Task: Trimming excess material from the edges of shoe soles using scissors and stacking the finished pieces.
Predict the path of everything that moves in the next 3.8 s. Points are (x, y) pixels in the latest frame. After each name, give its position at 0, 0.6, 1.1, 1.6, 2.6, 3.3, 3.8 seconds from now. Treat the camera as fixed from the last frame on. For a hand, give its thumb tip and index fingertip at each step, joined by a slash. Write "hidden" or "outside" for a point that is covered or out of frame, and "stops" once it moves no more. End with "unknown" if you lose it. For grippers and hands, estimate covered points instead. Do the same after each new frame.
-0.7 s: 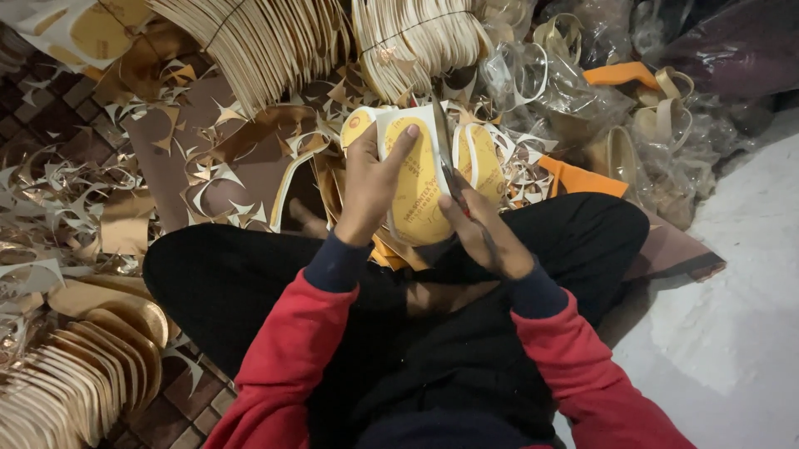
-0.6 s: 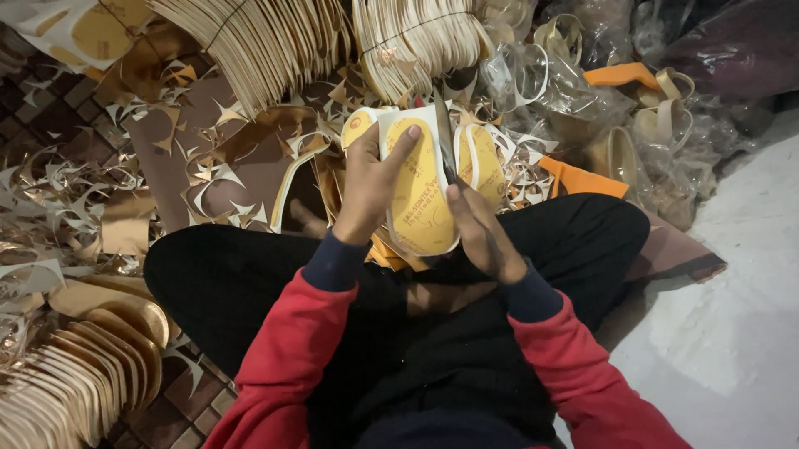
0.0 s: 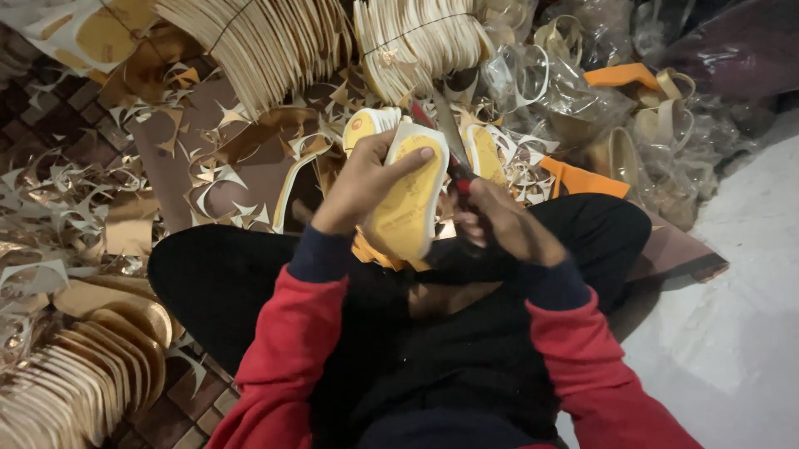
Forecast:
red-handled scissors: (456, 162) (511, 140) (455, 170) (455, 164) (512, 125) (498, 134) (457, 141)
yellow shoe sole with white edge: (407, 193) (426, 164) (383, 121) (382, 128) (464, 165) stops
shiny copper-brown material sheet: hidden hidden hidden hidden (339, 194) (342, 197) (395, 169)
left hand: (438, 154)/(430, 154) (427, 147)/(409, 125) (418, 116)/(401, 103) (423, 116)/(405, 114) (423, 188)/(419, 174) (325, 150)/(325, 133) (355, 119)/(359, 101)
right hand: (469, 180)/(449, 213) (519, 156)/(492, 183) (447, 202)/(430, 201) (465, 180)/(424, 194) (484, 150)/(494, 149) (473, 149)/(483, 142) (459, 171)/(441, 155)

